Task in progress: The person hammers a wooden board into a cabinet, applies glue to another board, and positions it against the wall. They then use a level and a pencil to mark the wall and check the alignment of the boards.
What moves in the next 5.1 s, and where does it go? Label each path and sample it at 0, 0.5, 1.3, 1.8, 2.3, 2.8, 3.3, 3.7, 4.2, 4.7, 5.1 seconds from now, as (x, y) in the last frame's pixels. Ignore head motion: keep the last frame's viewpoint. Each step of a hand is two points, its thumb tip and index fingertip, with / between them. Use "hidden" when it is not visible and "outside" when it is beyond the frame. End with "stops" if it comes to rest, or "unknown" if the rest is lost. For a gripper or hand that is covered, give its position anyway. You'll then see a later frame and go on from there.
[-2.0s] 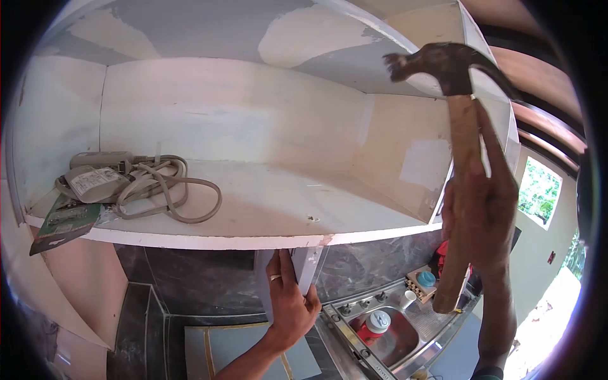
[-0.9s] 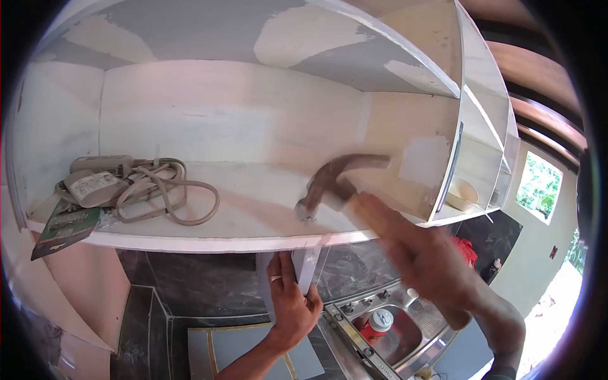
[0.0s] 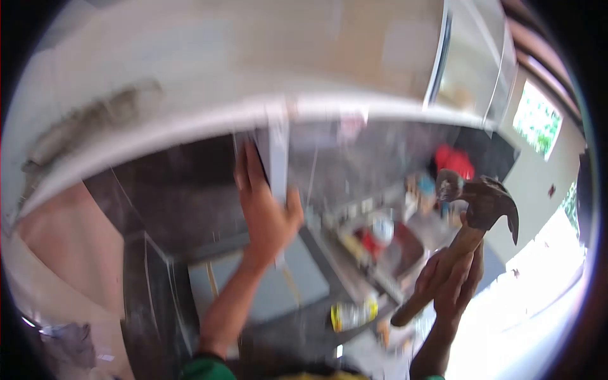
claw hammer with wooden handle: (460, 249) (376, 307) (323, 269) (325, 270) stops
left hand: (285, 188)/(251, 145) (283, 191)/(274, 189) (279, 197)/(268, 180) (272, 196)/(259, 181) (262, 274)/(243, 266) (315, 351)/(311, 352) (335, 348)/(330, 349) (339, 354)/(334, 354) (317, 346)/(313, 344) (297, 306)/(300, 309) (295, 301)/(298, 307)
right hand: (465, 249)/(455, 224) (366, 303)/(373, 292) (314, 255)/(321, 251) (314, 257)/(320, 253) (313, 260)/(320, 255) (316, 258)/(321, 254) (350, 307)/(346, 300) (343, 307)/(343, 296) (315, 271)/(321, 270) (305, 270)/(316, 273) (303, 271)/(312, 269)

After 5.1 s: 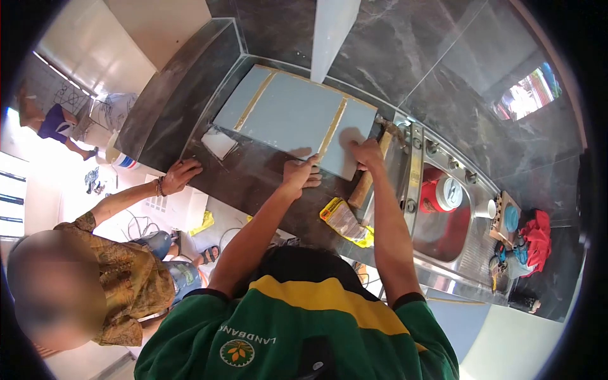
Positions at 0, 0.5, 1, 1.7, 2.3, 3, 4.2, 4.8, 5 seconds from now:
yellow and red glue pouch: (346, 222) (349, 225) (354, 229) (355, 204) (381, 163) (368, 102) (419, 214) (413, 206) (418, 200)
grey board with two grooves: (295, 116) (295, 116) (295, 116) (295, 116) (295, 116) (293, 121) (318, 135) (339, 121) (340, 120)
left hand: (317, 155)/(315, 165) (336, 228)/(346, 202) (333, 227)/(344, 217) (357, 212)/(366, 205) (342, 178)/(331, 160) (325, 159)/(322, 168) (325, 184)/(342, 170) (373, 156)/(383, 149) (375, 155)/(384, 149)
right hand: (352, 139)/(362, 149) (378, 227)/(375, 238) (346, 255)/(348, 262) (339, 227)/(380, 200) (379, 168)/(374, 165) (366, 104)/(371, 109) (433, 214)/(413, 198) (429, 208)/(407, 201) (435, 204)/(418, 195)

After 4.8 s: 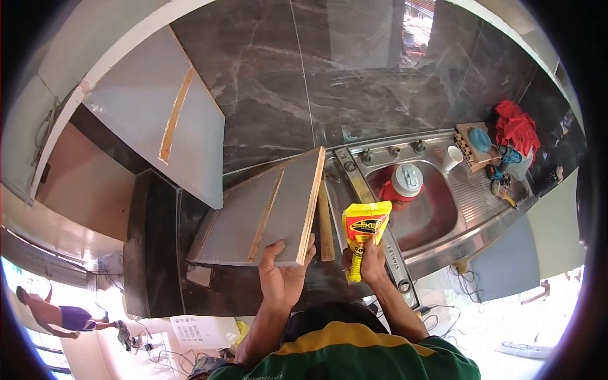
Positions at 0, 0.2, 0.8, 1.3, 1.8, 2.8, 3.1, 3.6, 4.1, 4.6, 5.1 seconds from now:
yellow and red glue pouch: (364, 233) (360, 230) (378, 227) (349, 245) (338, 250) (337, 250) (337, 248) (337, 241) (338, 233) (340, 226) (340, 216)
left hand: (278, 244)/(290, 226) (279, 243)/(290, 226) (289, 246)/(296, 230) (287, 247)/(292, 233) (287, 247)/(289, 230) (285, 249)/(290, 234) (283, 252)/(290, 238) (281, 254)/(290, 242) (283, 257)/(290, 244) (281, 259)/(289, 247) (276, 262)/(285, 250)
right hand: (369, 232)/(351, 237) (364, 232)/(350, 231) (386, 224)/(375, 220) (352, 236)/(341, 239) (338, 243)/(331, 251) (337, 244)/(332, 252) (337, 241)/(330, 249) (335, 234)/(332, 244) (338, 224)/(333, 236) (340, 216)/(336, 226) (340, 206)/(337, 219)

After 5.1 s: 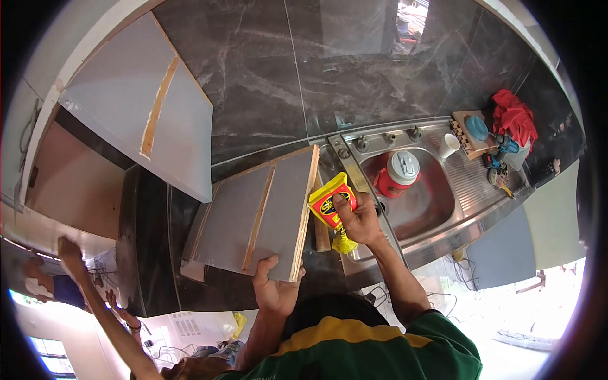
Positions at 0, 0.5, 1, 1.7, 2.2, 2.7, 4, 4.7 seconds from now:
yellow and red glue pouch: (335, 207) (334, 197) (336, 193) (333, 189) (334, 179) (334, 170) (337, 167) (334, 171)
left hand: (270, 257)/(279, 244) (270, 259)/(278, 244) (267, 261)/(275, 247) (265, 262)/(273, 248) (264, 265)/(271, 248) stops
right hand: (336, 197)/(332, 209) (336, 188)/(333, 199) (326, 189)/(324, 191) (329, 181)/(329, 195) (331, 169)/(329, 183) (332, 161)/(331, 175) (335, 155)/(333, 167) (330, 158)/(326, 169)

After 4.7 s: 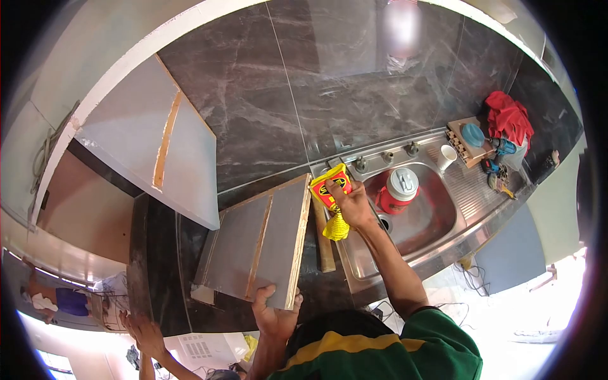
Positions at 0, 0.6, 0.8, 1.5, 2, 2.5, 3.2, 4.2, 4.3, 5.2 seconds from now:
yellow and red glue pouch: (333, 195) (333, 196) (339, 202) (329, 215) (329, 216) (328, 207) (339, 204) (438, 295) (443, 299) (445, 291)
grey board with two grooves: (256, 244) (256, 245) (254, 243) (254, 244) (254, 245) (254, 244) (253, 244) (322, 231) (326, 231) (323, 242)
left hand: (268, 287)/(276, 272) (269, 287)/(275, 273) (269, 287)/(276, 271) (267, 287)/(277, 270) (266, 287)/(277, 270) (265, 287)/(277, 271) (265, 288)/(276, 270) (393, 239)/(394, 239) (394, 241)/(396, 243) (364, 268)/(372, 270)
right hand: (328, 183)/(325, 194) (327, 188)/(328, 200) (334, 191)/(332, 202) (323, 207)/(322, 217) (322, 208)/(320, 218) (322, 196)/(321, 209) (336, 190)/(333, 199) (456, 276)/(445, 285) (460, 283)/(448, 294) (456, 273)/(446, 279)

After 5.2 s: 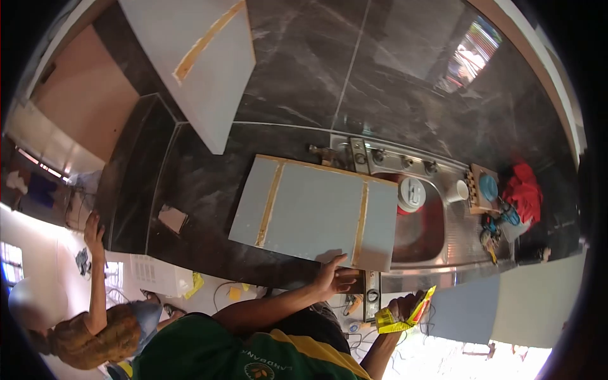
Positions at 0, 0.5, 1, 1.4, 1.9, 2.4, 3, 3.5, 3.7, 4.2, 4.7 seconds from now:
yellow and red glue pouch: (410, 313) (417, 300) (435, 309) (422, 331) (347, 337) outside outside outside outside outside outside
grey board with two grooves: (315, 213) (316, 212) (306, 220) (224, 261) (120, 250) (133, 289) (201, 330) (211, 338) (215, 340) (216, 339) (216, 334)
left hand: (346, 256)/(351, 262) (318, 245)/(319, 238) (304, 251)/(303, 240) (197, 289)/(197, 274) (109, 301)/(102, 286) (125, 344)/(123, 328) (173, 353)/(170, 341) (187, 358)/(182, 346) (189, 359)/(184, 347) (191, 360)/(185, 346) (190, 355)/(185, 342)
right hand: (427, 301)/(417, 304) (434, 287)/(423, 291) (456, 295)/(442, 300) (451, 321)/(430, 322) (354, 333)/(346, 316) outside unknown

